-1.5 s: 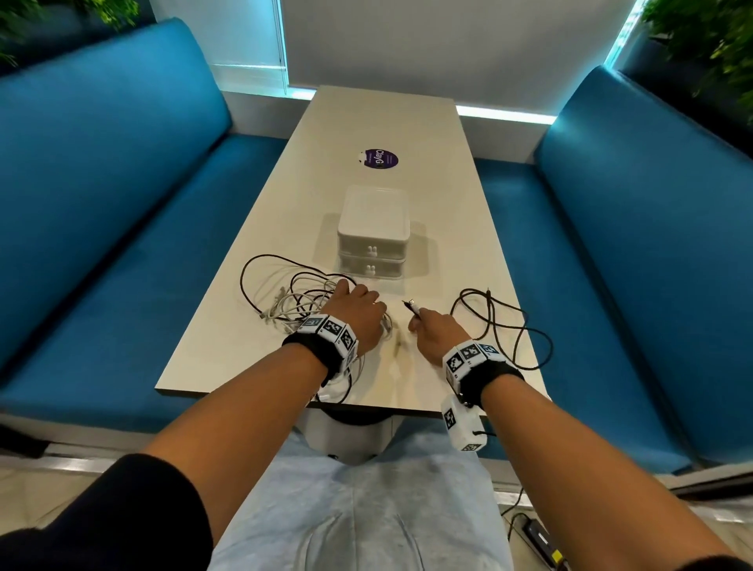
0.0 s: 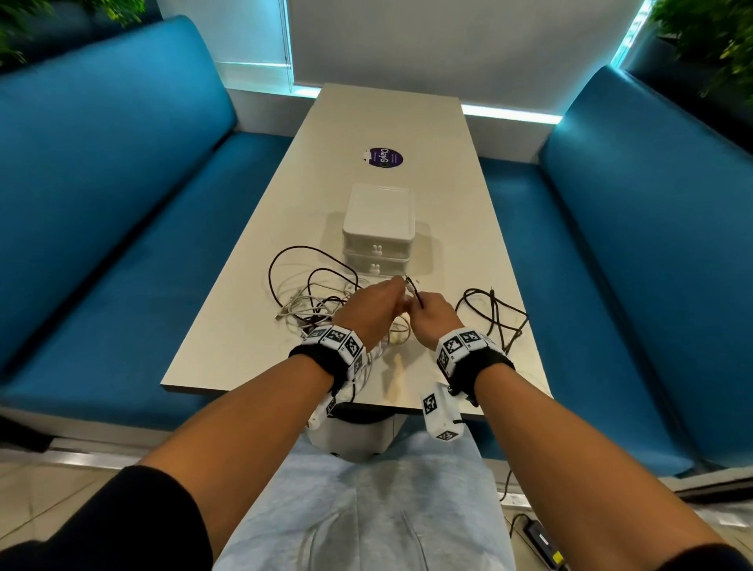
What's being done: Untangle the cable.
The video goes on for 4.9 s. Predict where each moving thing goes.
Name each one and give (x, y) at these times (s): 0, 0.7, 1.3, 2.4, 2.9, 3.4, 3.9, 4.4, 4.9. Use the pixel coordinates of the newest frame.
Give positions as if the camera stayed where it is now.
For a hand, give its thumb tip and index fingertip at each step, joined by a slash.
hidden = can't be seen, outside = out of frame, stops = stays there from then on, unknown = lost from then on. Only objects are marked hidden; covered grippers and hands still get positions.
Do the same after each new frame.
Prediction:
white cable: (398, 320) (428, 318) (398, 333) (402, 327) (398, 304) (409, 314) (413, 320) (397, 318) (414, 330)
left hand: (399, 303)/(395, 301) (384, 317)/(384, 316) (376, 324)/(384, 316) (371, 330)/(377, 329) (385, 320)/(388, 321) (383, 318)/(382, 321) (382, 319)/(382, 323) (377, 318)/(379, 323) (374, 317)/(376, 323)
right hand: (408, 298)/(405, 314) (471, 317)/(470, 315) (391, 300)/(393, 311) (415, 315)/(422, 316) (408, 312)/(411, 311) (440, 311)/(440, 309) (447, 308)/(439, 294) (414, 319)/(416, 320) (458, 317)/(453, 303)

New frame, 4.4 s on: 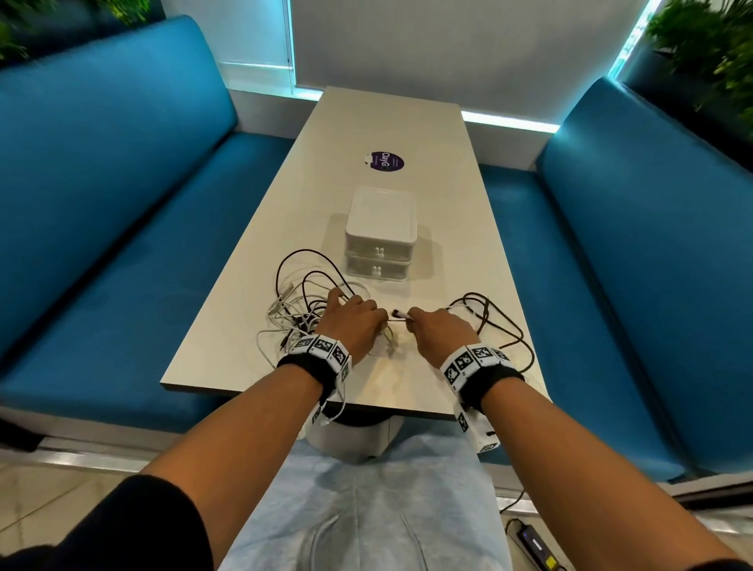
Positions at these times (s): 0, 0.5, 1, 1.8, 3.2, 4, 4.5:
tangled bundle of black and white cables: (311, 304) (308, 306) (307, 305) (306, 307) (305, 307) (300, 306) (292, 305)
black cable: (492, 323) (495, 314) (491, 324) (492, 323) (492, 323) (489, 325) (478, 309)
white cable: (398, 320) (415, 332) (447, 295) (448, 297) (456, 305) (450, 299) (446, 315)
left hand: (379, 320)/(379, 325) (375, 319)/(377, 325) (383, 316)/(379, 323) (380, 319)/(376, 328) (379, 321)/(376, 328) (373, 316)/(369, 326) (360, 320)/(361, 315)
right hand: (415, 322)/(417, 323) (459, 320)/(453, 306) (407, 320)/(410, 320) (416, 316)/(412, 307) (412, 324)/(413, 328) (391, 322)/(394, 326) (468, 324)/(464, 329)

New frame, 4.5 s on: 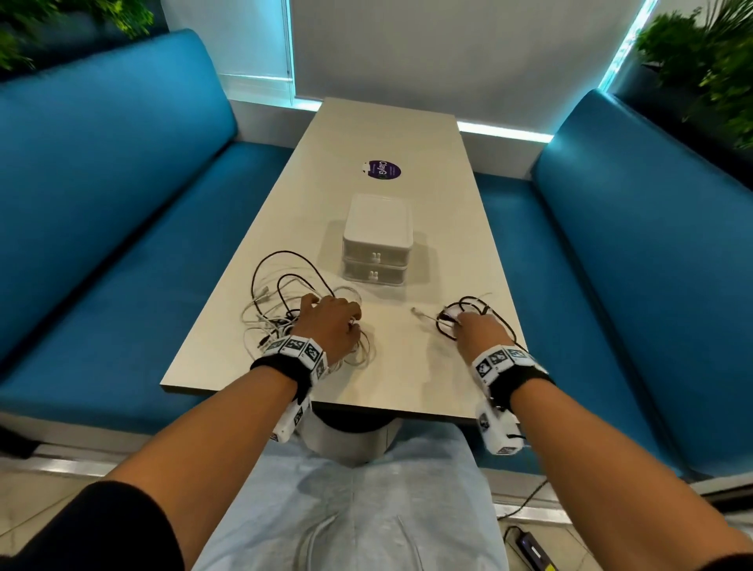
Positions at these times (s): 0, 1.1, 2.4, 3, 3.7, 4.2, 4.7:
tangled bundle of black and white cables: (291, 308) (294, 309) (309, 325) (316, 324) (308, 305) stops
black cable: (473, 312) (502, 324) (503, 375) (504, 367) (508, 374) (501, 372) (506, 375)
white cable: (441, 318) (525, 458) (449, 318) (449, 310) (448, 316) (447, 322) (452, 323)
left hand: (357, 323)/(358, 318) (368, 317)/(363, 310) (294, 308)/(286, 307) (315, 330)/(312, 327) (332, 338)/(338, 340) (327, 345)/(334, 341) (352, 308)/(354, 307)
right hand: (463, 327)/(459, 332) (517, 338)/(517, 342) (349, 327)/(358, 339) (379, 315)/(384, 320) (363, 305)/(368, 310) (349, 336)/(351, 341) (370, 322)/(367, 332)

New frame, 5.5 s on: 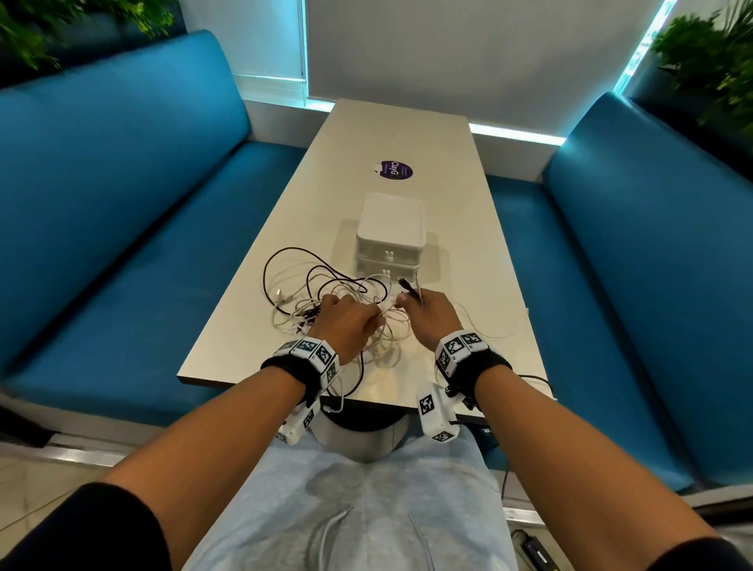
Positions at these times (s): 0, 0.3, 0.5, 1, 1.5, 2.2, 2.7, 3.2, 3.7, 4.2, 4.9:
black cable: (532, 378) (532, 378) (533, 377) (458, 288) (416, 281) (439, 289) (433, 302) (446, 302) (398, 316) (452, 320) (524, 362)
white cable: (475, 325) (478, 329) (479, 329) (462, 287) (420, 276) (446, 287) (441, 293) (449, 293) (481, 323) (495, 306) (482, 322)
left hand: (380, 316)/(374, 323) (387, 313)/(382, 323) (385, 320)/(384, 321) (376, 327)/(382, 315) (385, 336)/(381, 329) (422, 332)/(414, 334) (416, 319)/(412, 317) (403, 343)/(395, 345) (394, 343)/(393, 344) (364, 330)/(373, 331) (403, 333)/(400, 333)
right hand: (401, 296)/(396, 307) (392, 303)/(389, 319) (408, 300)/(410, 311) (464, 299)/(465, 306) (420, 290)/(419, 298) (431, 296)/(433, 313) (427, 307)/(424, 322) (455, 312)/(457, 317) (395, 327)/(400, 342) (464, 326)/(466, 325) (416, 335)/(421, 339)

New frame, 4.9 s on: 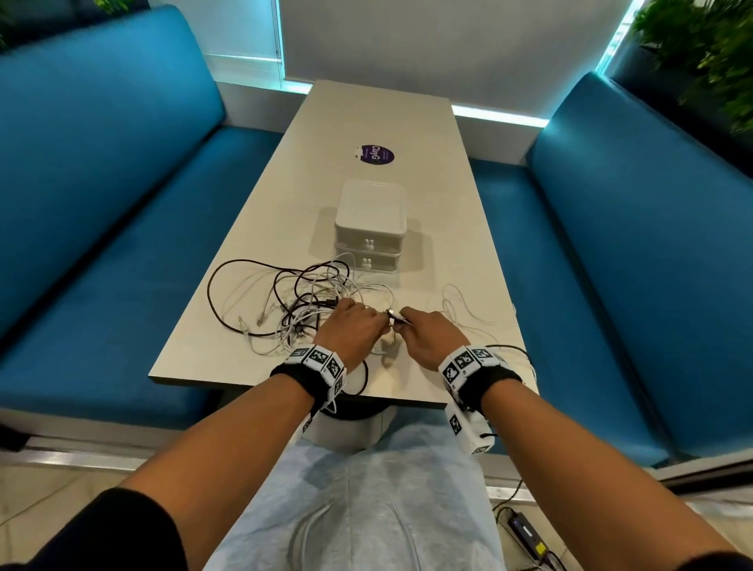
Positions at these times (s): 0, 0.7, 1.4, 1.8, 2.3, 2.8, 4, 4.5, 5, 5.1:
black cable: (506, 348) (513, 356) (463, 317) (519, 363) (518, 357) (449, 310) (480, 303) (462, 323) (423, 329) (422, 331)
white cable: (465, 310) (478, 312) (533, 309) (530, 379) (536, 380) (524, 338) (534, 335) (529, 344) (539, 376) (557, 387)
left hand: (385, 323)/(382, 323) (378, 321)/(383, 323) (364, 319)/(363, 321) (363, 324)/(368, 327) (370, 317)/(368, 320) (369, 318)/(373, 322) (361, 296)/(360, 299) (342, 304)/(359, 300) (350, 352)/(350, 351) (345, 389)/(341, 372)
right hand: (398, 325)/(403, 329) (415, 315)/(420, 325) (470, 322)/(474, 329) (424, 303)/(423, 300) (420, 322)/(425, 323) (462, 317)/(460, 320) (486, 313)/(486, 315) (476, 335)/(471, 337) (424, 335)/(429, 346) (424, 338)/(427, 349)

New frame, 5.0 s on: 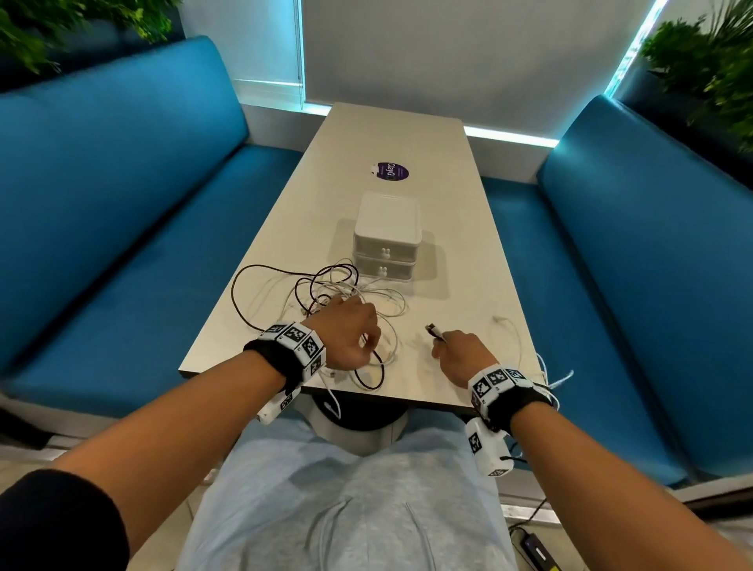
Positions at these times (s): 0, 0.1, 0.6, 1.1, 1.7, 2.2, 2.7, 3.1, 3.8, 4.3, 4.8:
tangled bundle of black and white cables: (320, 304) (322, 303) (322, 306) (324, 308) (323, 307) (329, 309) (329, 309) (331, 309) (334, 307) (337, 313) (329, 313)
black cable: (437, 334) (435, 336) (425, 336) (424, 331) (447, 317) (447, 311) (481, 299) (426, 301) (459, 314) (513, 360) (448, 322)
white cable: (551, 381) (568, 392) (574, 411) (586, 407) (577, 409) (581, 409) (538, 343) (567, 371) (569, 376) (553, 383) (551, 379)
left hand: (368, 352)/(367, 352) (362, 387)/(358, 372) (342, 394)/(363, 363) (380, 353)/(372, 353) (400, 301)/(397, 303) (419, 342)/(417, 341) (387, 335)/(383, 336) (401, 339)/(392, 338) (385, 331)/(379, 333) (402, 336)/(392, 337) (386, 337)/(386, 341)
right hand: (438, 340)/(442, 351) (438, 343)/(441, 354) (426, 344)/(426, 359) (426, 337)/(419, 356) (444, 322)/(432, 343) (434, 316)/(428, 332) (483, 305)/(485, 320) (423, 307)/(420, 328) (461, 321)/(470, 327) (412, 338)/(413, 346) (452, 329)/(455, 333)

